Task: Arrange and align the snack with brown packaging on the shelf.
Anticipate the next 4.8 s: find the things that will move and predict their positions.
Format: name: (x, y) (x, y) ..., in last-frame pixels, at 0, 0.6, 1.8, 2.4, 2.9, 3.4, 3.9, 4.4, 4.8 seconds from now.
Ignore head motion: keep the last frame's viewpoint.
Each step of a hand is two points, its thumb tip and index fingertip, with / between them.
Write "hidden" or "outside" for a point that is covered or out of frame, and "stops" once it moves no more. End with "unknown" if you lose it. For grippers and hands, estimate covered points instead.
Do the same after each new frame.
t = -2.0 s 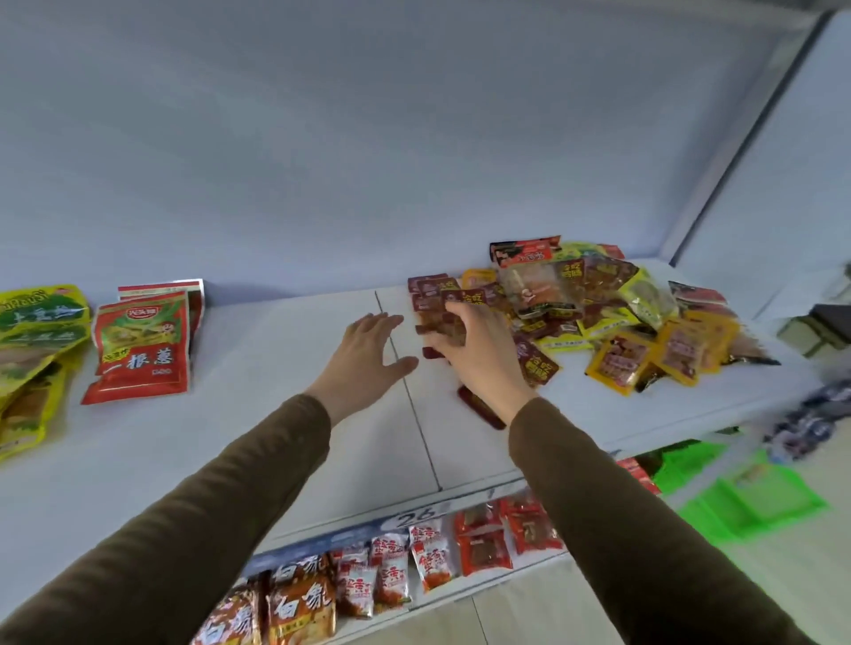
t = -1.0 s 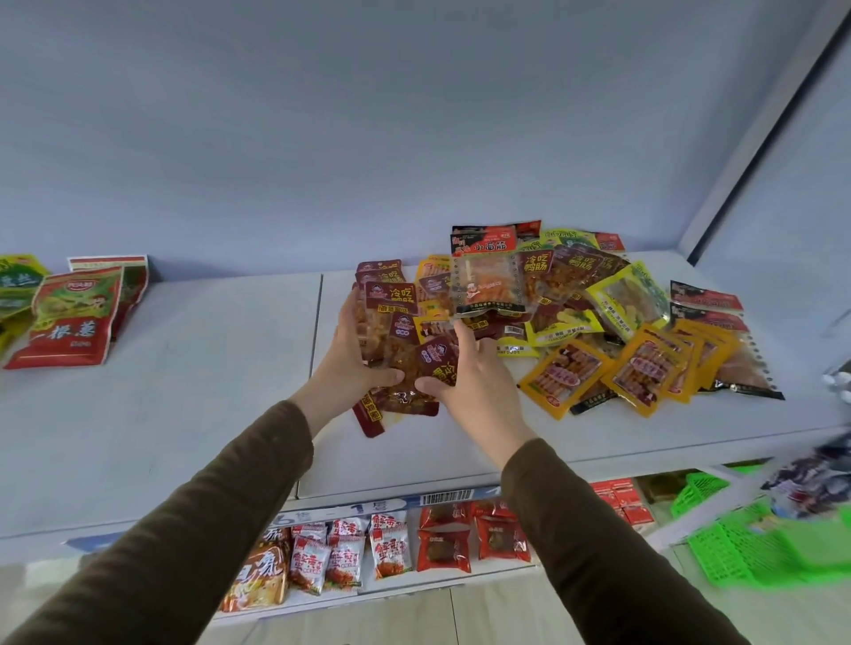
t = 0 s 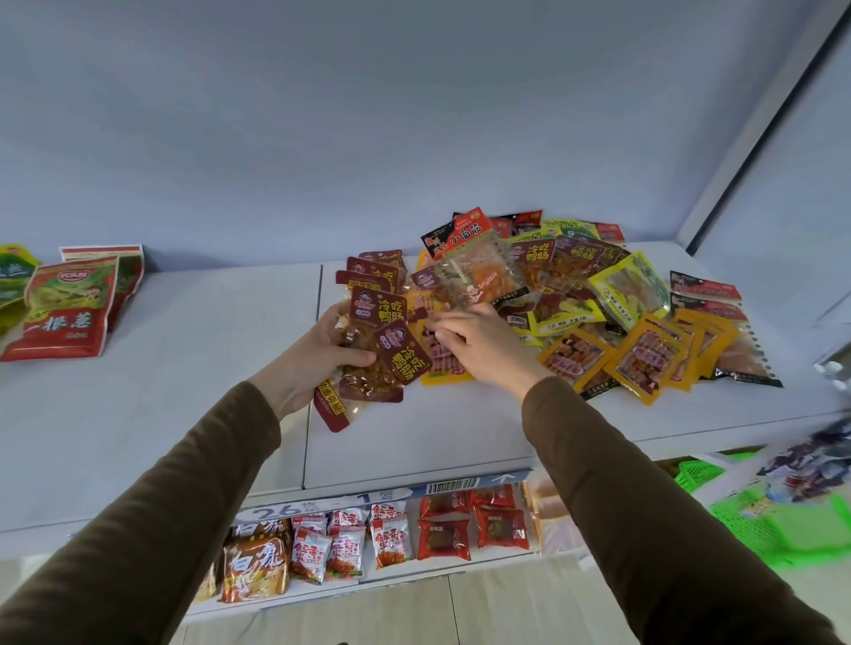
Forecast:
stack of brown snack packets: (371, 346) (320, 326) (373, 299) (378, 302) (368, 314) (308, 315) (348, 298) stops
left hand: (380, 359)/(367, 312) (323, 333)/(311, 301) (377, 296)/(368, 276) (342, 281)/(358, 283) (387, 301)/(379, 291) (324, 305)/(316, 298) (362, 289)/(353, 278) (350, 294)/(344, 290) (351, 302)/(345, 287)
right hand: (439, 327)/(428, 323) (434, 294)/(424, 285) (380, 283)/(401, 276) (413, 275)/(422, 280) (372, 283)/(383, 278) (386, 293)/(400, 266) (390, 300)/(409, 270) (388, 289)/(394, 285) (394, 269)/(391, 261)

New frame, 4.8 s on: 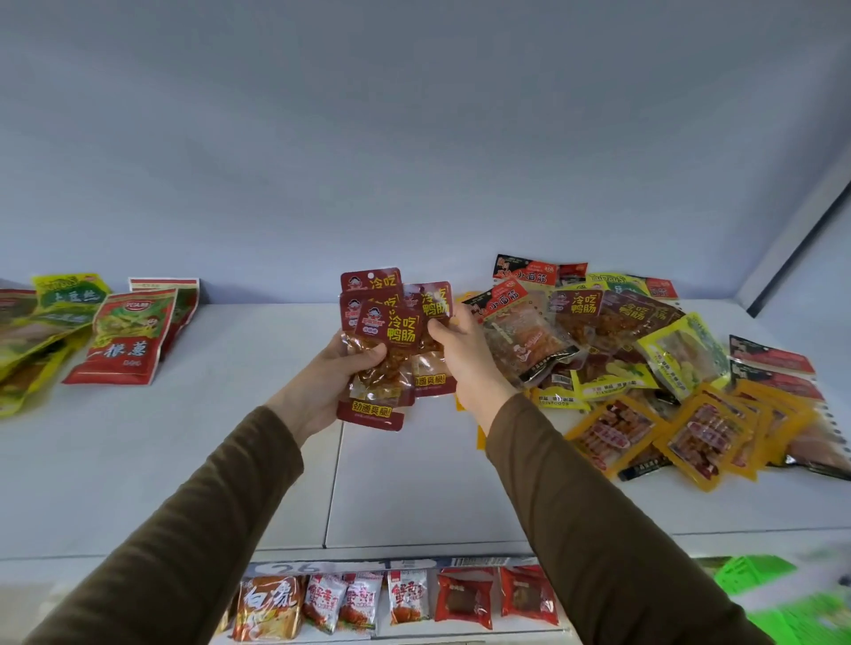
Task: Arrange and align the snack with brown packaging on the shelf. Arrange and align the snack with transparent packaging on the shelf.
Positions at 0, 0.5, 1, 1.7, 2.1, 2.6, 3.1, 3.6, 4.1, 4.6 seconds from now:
stack of brown snack packets: (386, 348) (318, 360) (228, 340) (231, 341) (223, 344) (212, 355) (201, 345) stops
transparent snack packets with red-black tops: (523, 328) (523, 328) (523, 328) (523, 328) (523, 328) (523, 328) (523, 328) (520, 327) (517, 325) (501, 304)
left hand: (387, 352)/(383, 334) (324, 364)/(284, 323) (202, 332)/(188, 306) (206, 328)/(201, 308) (198, 321)/(185, 293) (214, 314)/(200, 280) (353, 331)/(345, 299) (516, 346)/(480, 312) (521, 335)/(479, 279) (499, 312)/(490, 299)
right hand: (432, 320)/(430, 311) (309, 325)/(332, 326) (208, 312)/(241, 308) (216, 316)/(241, 297) (215, 313)/(231, 302) (239, 312)/(250, 296) (388, 331)/(386, 317) (563, 321)/(560, 299) (536, 341)/(555, 292) (560, 333)/(580, 290)

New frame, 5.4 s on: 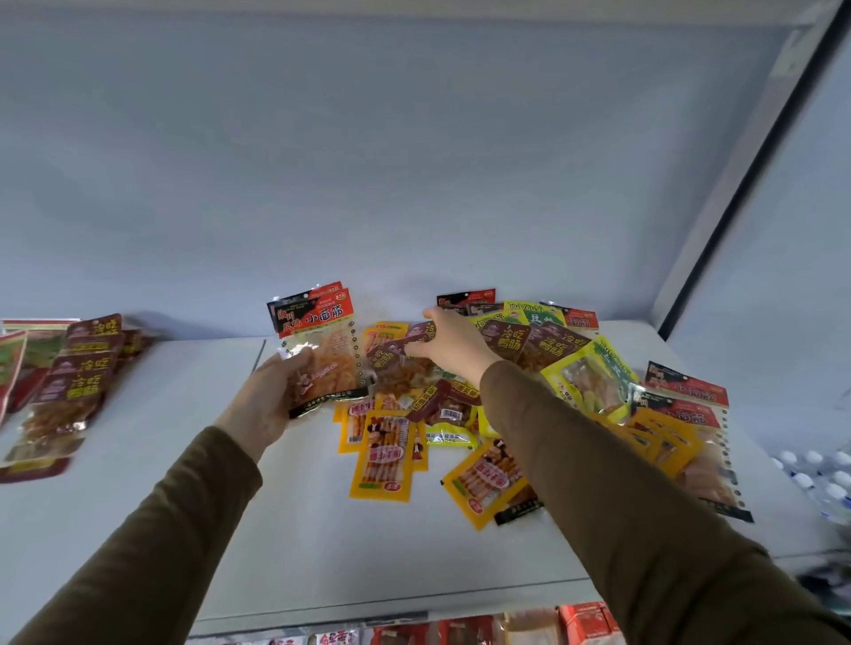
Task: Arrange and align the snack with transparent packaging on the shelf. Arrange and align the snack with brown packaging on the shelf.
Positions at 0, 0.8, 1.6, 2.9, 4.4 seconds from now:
transparent snack packets with red-black tops: (320, 351) (327, 363) (177, 344) (167, 372) (167, 372)
stack of brown snack packets: hidden hidden hidden (380, 355) (398, 346)
left hand: (314, 353)/(319, 351) (314, 363)/(323, 364) (149, 373)/(131, 347) (310, 388)/(301, 355) (404, 326)/(392, 331)
right hand: (403, 344)/(426, 309) (418, 347)/(427, 312) (179, 373)/(213, 350) (347, 357)/(347, 342) (429, 338)/(424, 314)

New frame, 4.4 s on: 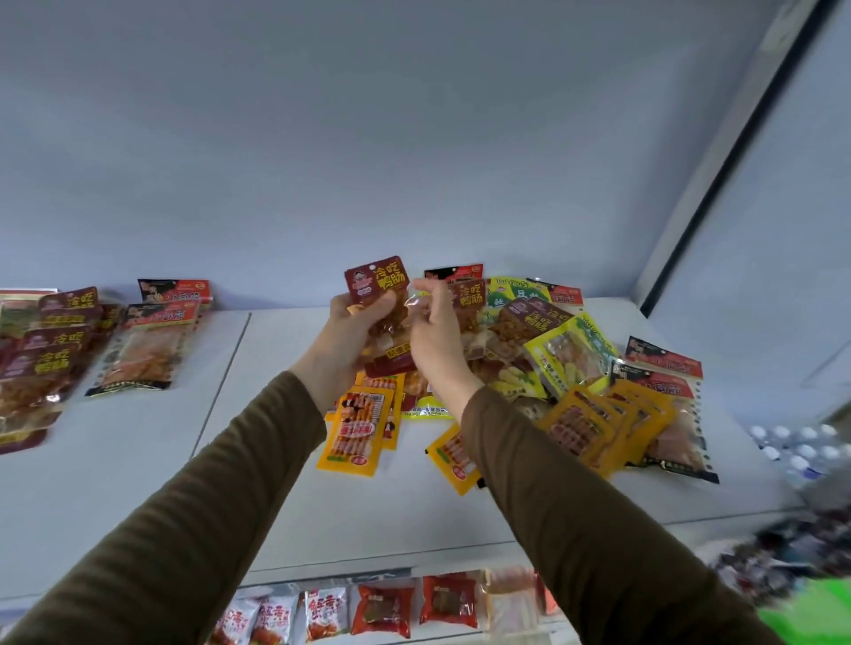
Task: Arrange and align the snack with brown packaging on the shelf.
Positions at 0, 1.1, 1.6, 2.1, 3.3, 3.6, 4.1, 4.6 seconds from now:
stack of brown snack packets: (386, 317) (398, 325) (391, 333) (405, 325) (340, 359) (342, 364) (336, 361) (297, 363)
left hand: (391, 296)/(379, 303) (404, 317)/(382, 309) (398, 322)/(377, 314) (413, 315)/(392, 304) (356, 347)/(328, 332) (356, 351)/(328, 335) (342, 346)/(321, 333) (276, 312)/(288, 332)
right hand: (416, 309)/(411, 286) (450, 301)/(448, 270) (504, 330)/(535, 296) (515, 237)/(508, 234) (393, 341)/(431, 295) (416, 314)/(419, 279) (443, 252)/(436, 221) (320, 324)/(314, 297)

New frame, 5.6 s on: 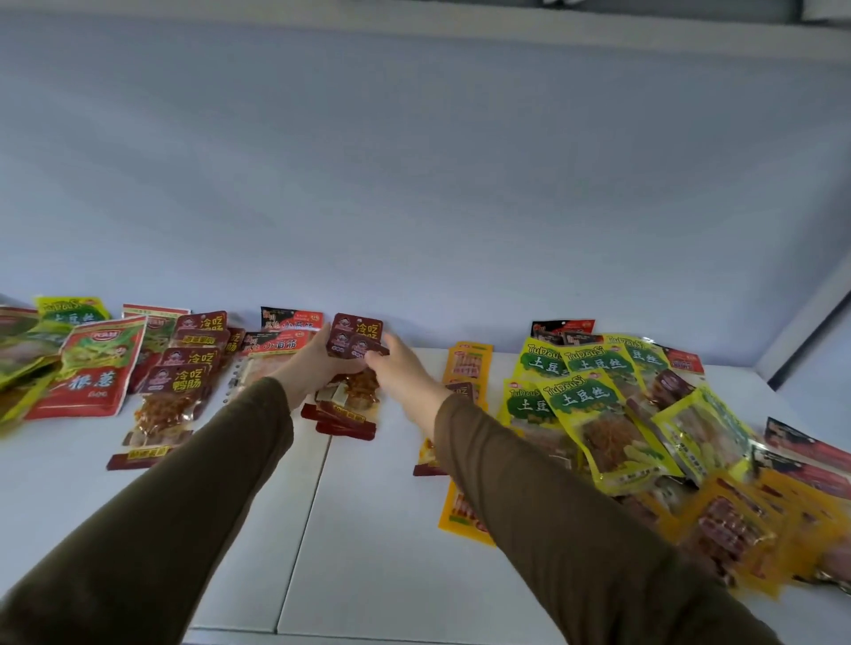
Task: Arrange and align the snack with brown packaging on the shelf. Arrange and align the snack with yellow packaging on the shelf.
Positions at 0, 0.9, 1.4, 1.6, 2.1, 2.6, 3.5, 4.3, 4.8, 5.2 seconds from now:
single brown snack packet: (443, 423) (443, 423) (447, 429) (451, 430) (533, 423) (638, 416) (654, 419) stops
stack of yellow snack packets: (465, 392) (465, 392) (465, 392) (465, 392) (465, 392) (465, 392) (486, 412) (466, 410) (440, 398) (427, 405)
left hand: (371, 364)/(358, 342) (363, 350)/(330, 308) (462, 408)/(438, 358) (468, 422)/(444, 371) (521, 389)/(519, 369) (455, 391)/(436, 365) (484, 396)/(477, 385) (453, 392)/(459, 380) (430, 381)/(440, 368) (430, 371)/(431, 366)
right hand: (368, 353)/(375, 336) (379, 338)/(382, 324) (474, 432)/(491, 373) (485, 472)/(493, 402) (544, 391)/(532, 380) (638, 386)/(664, 356) (509, 410)/(522, 380) (493, 406)/(521, 359) (458, 396)/(454, 377) (425, 402)/(435, 370)

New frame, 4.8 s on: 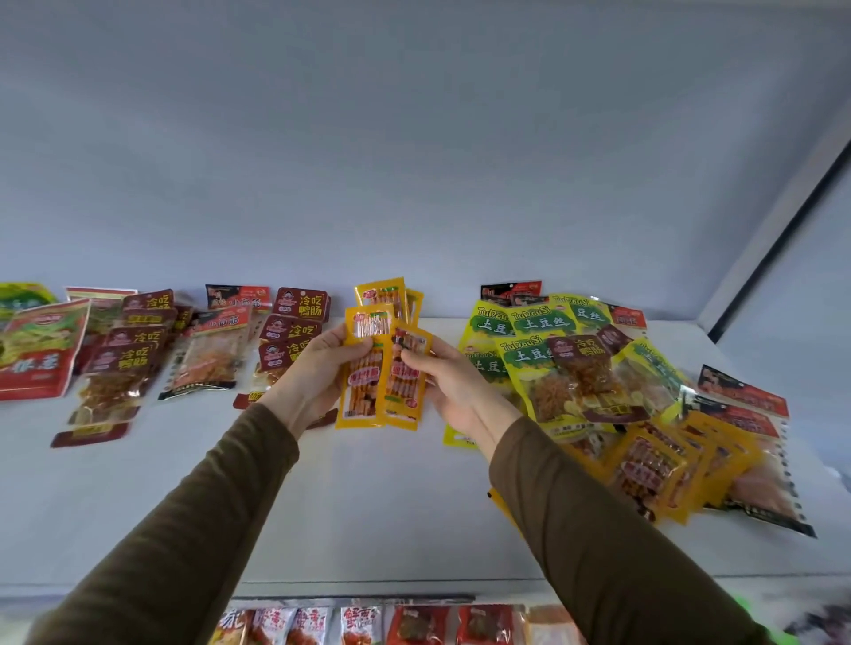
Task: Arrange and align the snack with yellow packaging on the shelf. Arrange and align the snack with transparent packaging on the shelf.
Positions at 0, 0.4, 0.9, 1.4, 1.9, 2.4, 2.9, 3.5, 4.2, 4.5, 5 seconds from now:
stack of yellow snack packets: (383, 362) (373, 370) (361, 367) (360, 368) (351, 372) stops
transparent snack packets with red-black tops: (751, 452) (751, 452) (751, 452) (751, 452) (751, 452) (751, 452) (751, 452) (751, 452) (731, 435) (758, 387) (734, 323)
left hand: (371, 346)/(382, 333) (373, 336)/(375, 332) (342, 326)/(359, 337) (333, 336)/(347, 346) (330, 331)/(344, 337) (458, 345)/(460, 337) (550, 377)/(465, 317) (597, 367)/(560, 313) (714, 485)/(725, 422) (702, 476)/(708, 420) (660, 368)/(663, 373)
right hand: (398, 358)/(396, 340) (370, 367)/(381, 336) (357, 348)/(389, 339) (350, 391)/(367, 349) (331, 399)/(351, 358) (499, 358)/(513, 328) (569, 395)/(590, 356) (676, 376)/(685, 349) (745, 424)/(761, 409) (790, 388)/(786, 372) (789, 306)/(779, 298)

